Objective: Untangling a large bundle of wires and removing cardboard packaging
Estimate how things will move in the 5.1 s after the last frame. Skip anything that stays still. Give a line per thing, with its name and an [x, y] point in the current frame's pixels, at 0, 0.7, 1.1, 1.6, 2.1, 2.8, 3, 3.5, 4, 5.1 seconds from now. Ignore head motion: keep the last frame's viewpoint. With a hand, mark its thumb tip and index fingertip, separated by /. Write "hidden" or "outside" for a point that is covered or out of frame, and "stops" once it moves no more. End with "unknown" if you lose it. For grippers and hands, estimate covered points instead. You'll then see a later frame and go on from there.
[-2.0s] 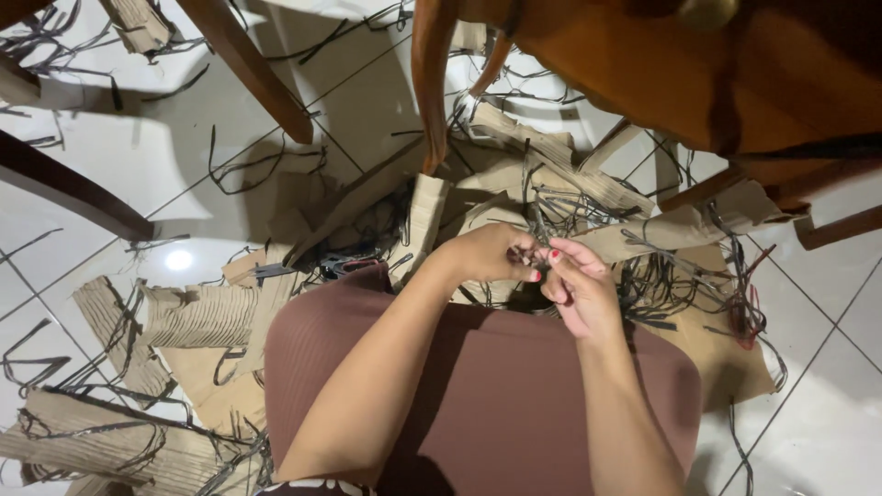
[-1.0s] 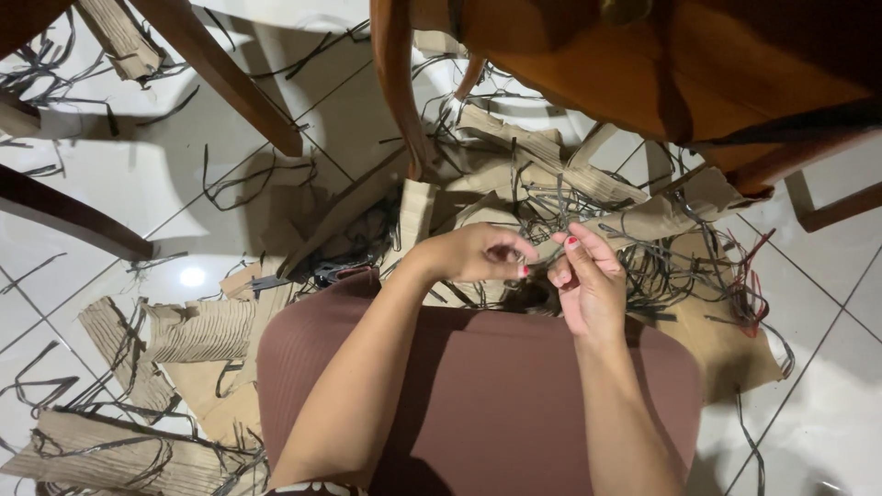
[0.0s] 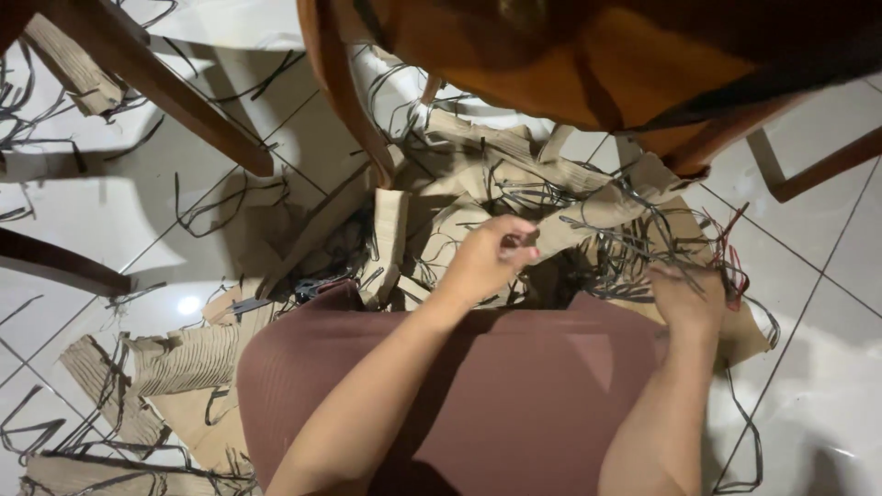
black plastic tie strip: [606, 256] [569, 223] [558, 236] [549, 245] [560, 244] [576, 246] [575, 244] [588, 246] [581, 253] [573, 254]
left hand: [539, 257]/[536, 234] [554, 209]/[563, 205] [526, 220]/[545, 218] [533, 257]/[527, 266] [558, 250]/[553, 256] [576, 278]/[572, 280] [566, 253]/[570, 265] [564, 274]/[585, 248] [574, 266]/[583, 246] [550, 255]/[569, 260]
right hand: [648, 287]/[658, 290] [591, 228]/[590, 231] [566, 264]/[597, 277] [558, 249]/[577, 263] [565, 244]/[582, 255] [569, 240]/[571, 250] [580, 245]/[572, 254] [601, 251]/[593, 247] [570, 278]/[562, 272] [574, 253]/[568, 248]

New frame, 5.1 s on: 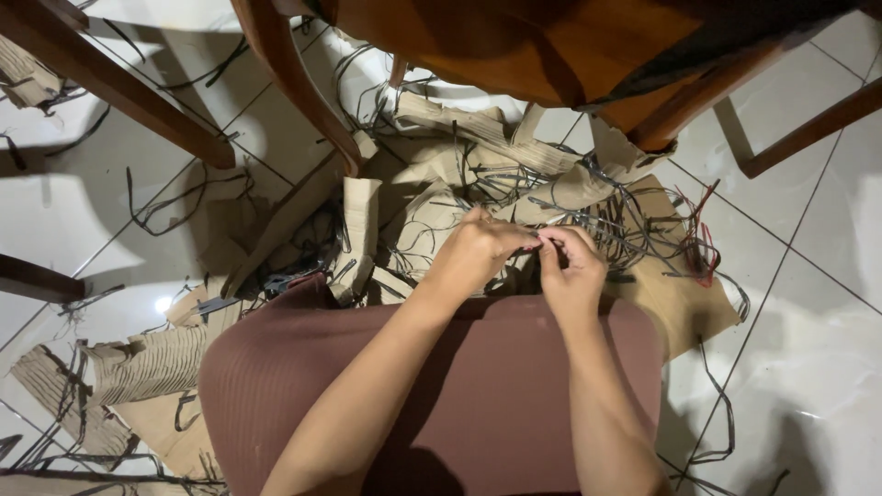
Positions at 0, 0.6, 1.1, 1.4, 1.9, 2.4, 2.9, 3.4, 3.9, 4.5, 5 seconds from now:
black plastic tie strip: [543, 238] [533, 241] [538, 244] [526, 237] [542, 209] [554, 223] [553, 227] [545, 237] [529, 246] [535, 228] [536, 228]
left hand: [520, 241]/[538, 245] [522, 257]/[533, 262] [525, 253]/[535, 255] [505, 220]/[508, 241] [471, 183]/[482, 200] [526, 225]/[520, 226] [528, 224]/[529, 223] [532, 228]/[529, 214] [534, 235]/[531, 220] [523, 236]/[531, 220] [529, 230]/[532, 224]
right hand: [544, 238]/[538, 232] [531, 248]/[530, 229] [547, 245]/[545, 232] [555, 252]/[540, 237] [583, 235]/[574, 240] [585, 235]/[571, 246] [577, 230]/[573, 239] [560, 255]/[549, 256] [520, 264]/[518, 268] [531, 234]/[536, 227] [536, 233]/[543, 225]

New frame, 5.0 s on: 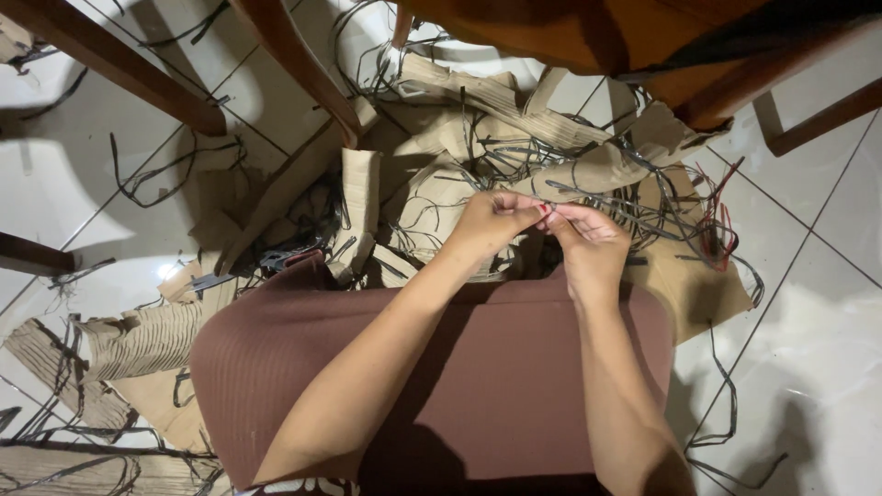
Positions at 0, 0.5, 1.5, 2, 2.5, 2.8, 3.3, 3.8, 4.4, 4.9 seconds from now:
black plastic tie strip: [549, 208] [546, 208] [553, 200] [474, 220] [474, 220] [474, 220] hidden hidden hidden hidden
black plastic tie strip: hidden hidden hidden hidden hidden hidden [436, 224] [429, 227] [439, 218] [493, 226]
left hand: [542, 211]/[544, 204] [536, 217]/[539, 207] [525, 204]/[527, 193] [389, 208]/[411, 225] [388, 206]/[411, 213] [396, 229]/[409, 227] [395, 227]/[405, 219] [383, 235]/[398, 225] [413, 235]/[420, 222] [476, 241]/[480, 243]
right hand: [548, 214]/[556, 206] [553, 210]/[567, 199] [578, 208]/[599, 206] [509, 272]/[510, 254] [445, 270]/[449, 241] [425, 280]/[428, 252] [446, 253]/[431, 209] [404, 269]/[403, 261] [462, 218]/[464, 190] [523, 210]/[524, 195]

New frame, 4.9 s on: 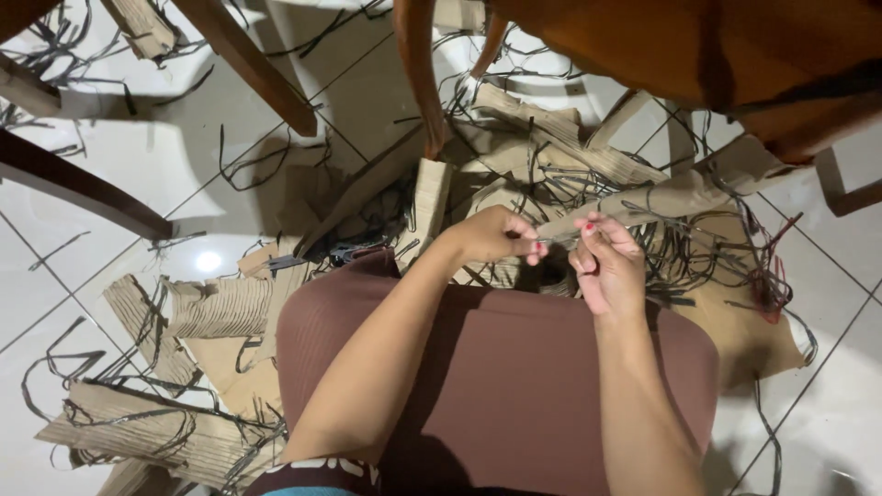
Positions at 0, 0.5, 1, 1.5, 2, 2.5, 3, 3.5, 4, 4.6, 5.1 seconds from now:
black plastic tie strip: [558, 238] [554, 257] [566, 256] [578, 257] [575, 233] [581, 233] [572, 225] [552, 249] [588, 250] [592, 236] [586, 225]
left hand: [541, 250]/[545, 252] [529, 237]/[530, 249] [524, 225]/[526, 231] [571, 245]/[568, 249] [549, 202]/[556, 210] [514, 184]/[520, 189] [490, 166]/[501, 167] [492, 183]/[488, 187] [575, 236]/[580, 246] [537, 226]/[534, 215] [557, 208]/[561, 209]
right hand: [588, 228]/[591, 214] [573, 277]/[574, 267] [612, 289]/[615, 276] [587, 271]/[586, 265] [586, 266]/[574, 271] [644, 270]/[631, 278] [650, 282]/[635, 291] [641, 281]/[644, 290] [626, 264]/[602, 254] [641, 274]/[649, 276] [604, 244]/[603, 234]

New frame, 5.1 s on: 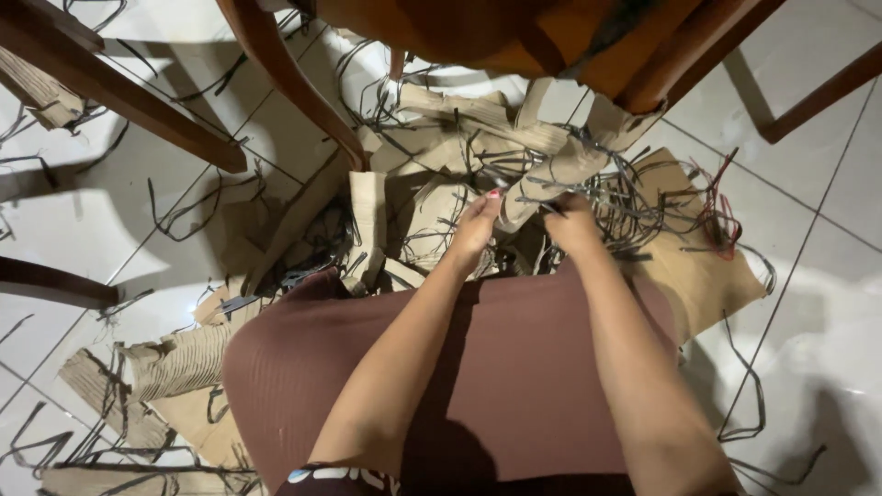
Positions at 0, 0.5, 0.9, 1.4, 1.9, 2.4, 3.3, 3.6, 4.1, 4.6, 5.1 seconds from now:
black plastic tie strip: [526, 203] [520, 207] [523, 226] [514, 225] [520, 221] [513, 209] [513, 236] [521, 211] [523, 205] [531, 214] [529, 226]
left hand: [493, 193]/[500, 193] [483, 198]/[486, 195] [525, 228]/[523, 224] [523, 225]/[528, 231] [517, 221]/[519, 226] [503, 203]/[502, 209] [504, 238]/[506, 253] [479, 201]/[493, 219] [477, 198]/[493, 203] [509, 204]/[513, 209] [533, 234]/[535, 226]
right hand: [548, 217]/[547, 208] [544, 240]/[541, 245] [533, 243]/[524, 246] [521, 232]/[509, 224] [522, 228]/[522, 216] [521, 234]/[510, 228] [524, 251]/[518, 235] [547, 230]/[541, 223] [555, 218]/[551, 212] [555, 236]/[548, 224] [537, 235]/[528, 223]

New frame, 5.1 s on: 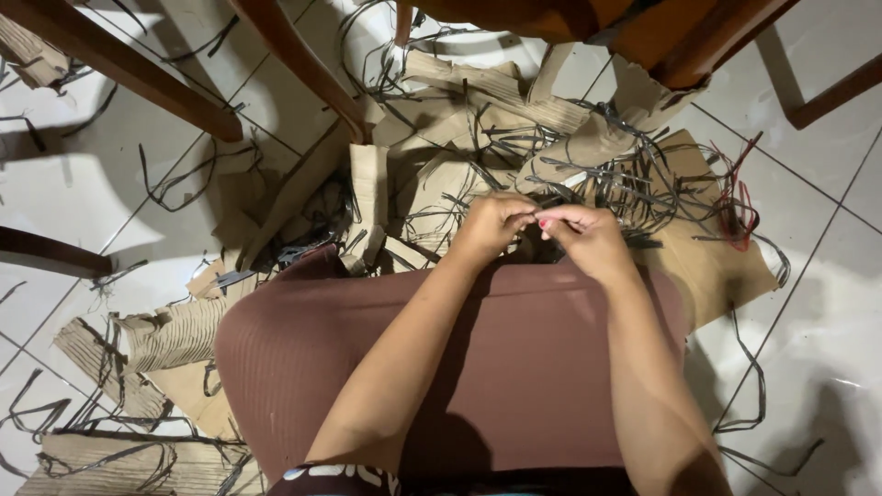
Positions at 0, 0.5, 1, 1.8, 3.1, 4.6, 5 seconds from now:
black plastic tie strip: [537, 212] [544, 203] [536, 200] [518, 201] [532, 220] [487, 196] [487, 196]
rolled cardboard sleeve: [590, 143] [590, 143] [590, 143] [590, 143] [590, 143] [587, 158] [615, 118]
left hand: [541, 220]/[544, 212] [532, 213]/[541, 216] [525, 202]/[532, 196] [516, 210]/[505, 162] [527, 222]/[503, 203] [490, 288]/[486, 291] [491, 284]/[491, 285]
right hand: [545, 222]/[537, 209] [546, 206]/[551, 192] [539, 207]/[532, 202] [529, 210]/[523, 206] [547, 235]/[535, 233] [509, 174]/[521, 176] [522, 152]/[531, 150]

